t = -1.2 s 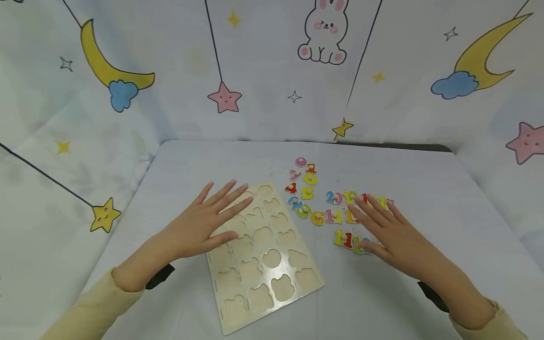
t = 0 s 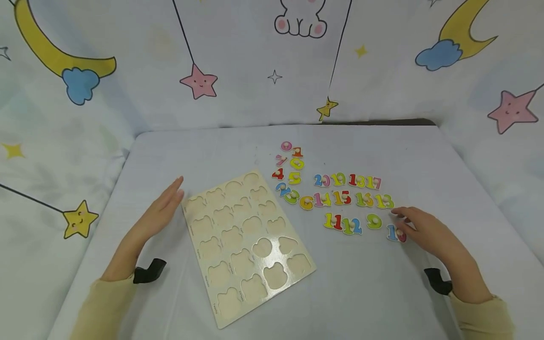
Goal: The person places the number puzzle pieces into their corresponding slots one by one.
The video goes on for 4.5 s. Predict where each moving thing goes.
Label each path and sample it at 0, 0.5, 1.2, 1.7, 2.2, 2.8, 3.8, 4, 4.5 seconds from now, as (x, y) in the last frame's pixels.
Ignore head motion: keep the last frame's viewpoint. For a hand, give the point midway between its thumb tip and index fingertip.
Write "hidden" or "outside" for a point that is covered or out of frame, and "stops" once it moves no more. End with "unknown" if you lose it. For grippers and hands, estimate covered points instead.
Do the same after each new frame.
blue and pink number 10 piece: (396, 233) (396, 232) (397, 230) (381, 214) (361, 203) (332, 201) (285, 221) (277, 226) (245, 261)
left hand: (183, 185) (183, 189) (189, 198) (189, 199) unknown
right hand: (396, 222) (394, 235) (396, 236) (383, 218) (363, 207) (330, 205) (287, 216) (279, 225) (247, 261)

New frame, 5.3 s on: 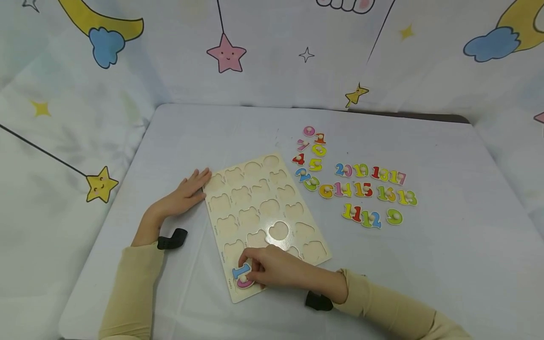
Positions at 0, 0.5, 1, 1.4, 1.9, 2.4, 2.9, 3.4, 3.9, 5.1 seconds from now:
blue and pink number 10 piece: (244, 276) (243, 272) (244, 270) (244, 270) (255, 265) (262, 262) (269, 258) (287, 256) (290, 259) (289, 260)
right hand: (244, 276) (245, 270) (248, 265) (249, 264) (259, 260) (265, 257) (272, 253) (290, 252) stops

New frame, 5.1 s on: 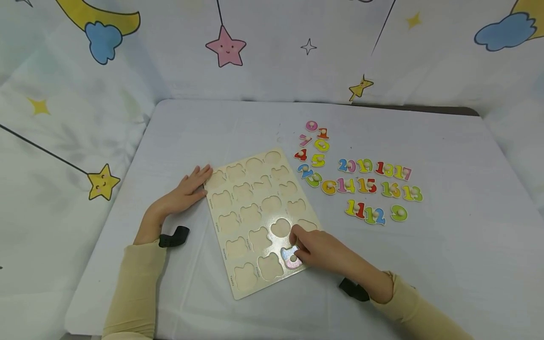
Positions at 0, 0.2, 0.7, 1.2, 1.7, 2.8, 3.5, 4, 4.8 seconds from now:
green number 9 piece: (399, 213) (399, 213) (399, 213) (399, 212) (400, 211) (404, 217) (403, 216) (383, 209) (321, 206)
right hand: (295, 251) (296, 252) (313, 241) (387, 209) (398, 213) (405, 219) (411, 213) (391, 206) (328, 204)

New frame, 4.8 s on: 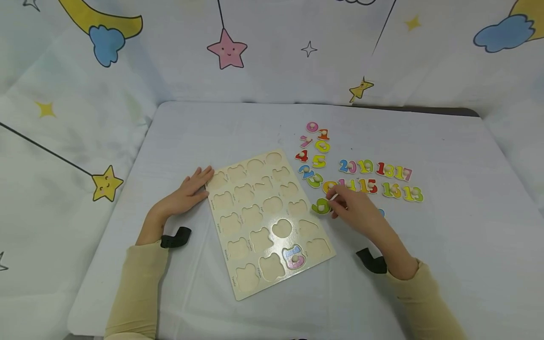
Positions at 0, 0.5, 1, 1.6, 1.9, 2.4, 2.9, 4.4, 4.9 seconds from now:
green number 9 piece: (321, 207) (287, 223) (282, 228) stops
right hand: (328, 205) (295, 221) (290, 225) (290, 227) (292, 228) (292, 229) (300, 222) (376, 219) (382, 222)

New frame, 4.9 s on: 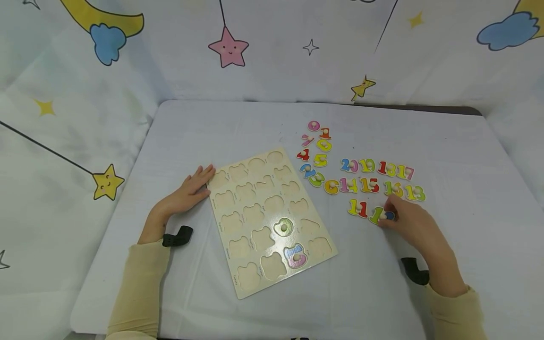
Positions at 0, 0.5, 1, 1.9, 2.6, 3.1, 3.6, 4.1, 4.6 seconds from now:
green and blue number 12 piece: (383, 215) (382, 219) (379, 199) (304, 174) (254, 188) (245, 192) stops
right hand: (384, 221) (392, 220) (392, 202) (313, 169) (257, 181) (249, 185) stops

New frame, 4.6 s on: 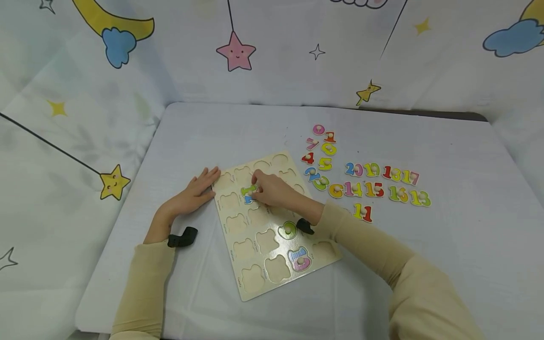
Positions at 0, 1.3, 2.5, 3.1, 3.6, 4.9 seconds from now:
yellow and red number 11 piece: (363, 212) (363, 212) (367, 219) (368, 222) (364, 212) (259, 169)
right hand: (252, 190) (367, 211) (370, 219) (372, 219) (370, 209) (262, 163)

